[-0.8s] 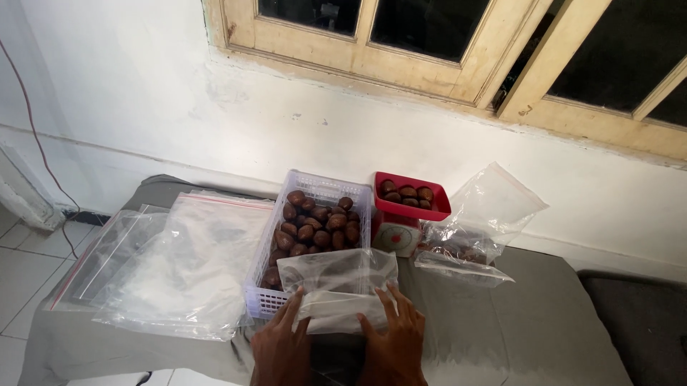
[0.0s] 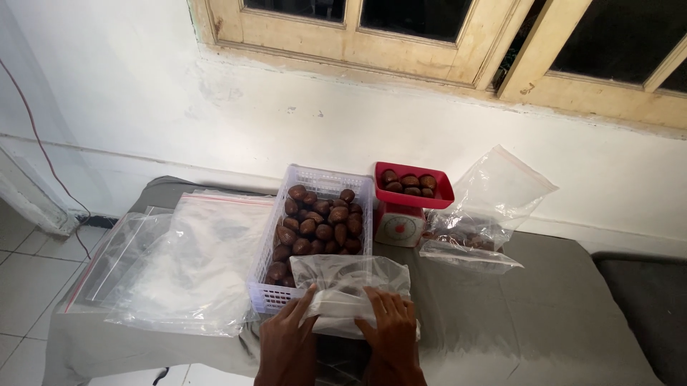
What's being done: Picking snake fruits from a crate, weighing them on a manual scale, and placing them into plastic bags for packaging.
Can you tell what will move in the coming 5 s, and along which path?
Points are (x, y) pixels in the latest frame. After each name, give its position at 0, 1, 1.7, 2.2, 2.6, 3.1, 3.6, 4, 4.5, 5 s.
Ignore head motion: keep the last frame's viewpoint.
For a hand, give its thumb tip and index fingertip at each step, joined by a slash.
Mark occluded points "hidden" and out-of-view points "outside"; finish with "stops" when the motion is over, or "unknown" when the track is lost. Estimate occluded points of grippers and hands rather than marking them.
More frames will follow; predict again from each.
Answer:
clear plastic bag with folded rim: (350, 295) (341, 292) (342, 307) (340, 322) (338, 334) (345, 311) (339, 319) (353, 309) (355, 304) (420, 289)
left hand: (315, 316)/(313, 286) (299, 306)/(292, 298) (285, 311)/(294, 304) (276, 311)/(288, 307) (269, 317)/(284, 316) (298, 316)/(286, 299) (303, 327)/(303, 299) (318, 336)/(292, 277) (322, 332)/(295, 271) (381, 287)/(380, 261)
right hand: (354, 313)/(366, 289) (399, 309)/(402, 293) (409, 315)/(401, 302) (409, 320)/(395, 319) (410, 329)/(407, 332) (411, 316)/(403, 316) (395, 311)/(379, 310) (405, 316)/(411, 286) (394, 341)/(411, 287) (464, 312)/(466, 298)

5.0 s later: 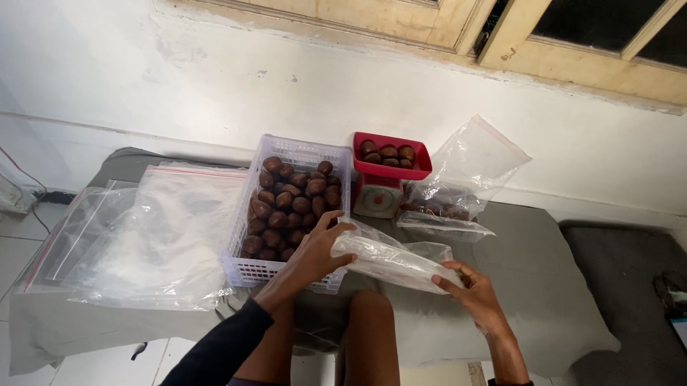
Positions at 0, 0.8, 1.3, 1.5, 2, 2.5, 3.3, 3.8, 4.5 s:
clear plastic bag with folded rim: (394, 258) (407, 261) (415, 267) (416, 264) (414, 273) (407, 281) (406, 280) (401, 274) (408, 281)
brown snake fruit: (406, 164) (406, 164) (406, 164) (406, 164) (406, 164) (406, 164) (406, 164) (406, 161) (411, 245)
left hand: (355, 257)/(355, 232) (362, 234)/(386, 232) (362, 247)/(400, 247) (365, 248)/(389, 256) (372, 256)/(392, 241) (368, 270)/(373, 259) (372, 261)/(394, 257) (373, 269)/(393, 254) (379, 270)/(384, 250)
right hand: (436, 279)/(439, 266) (436, 278)/(437, 270) (453, 290)/(445, 265) (459, 282)/(446, 262) (458, 303)/(440, 277) (484, 239)/(476, 231) (410, 170)/(410, 162) (404, 167)/(412, 159) (411, 239)/(406, 241)

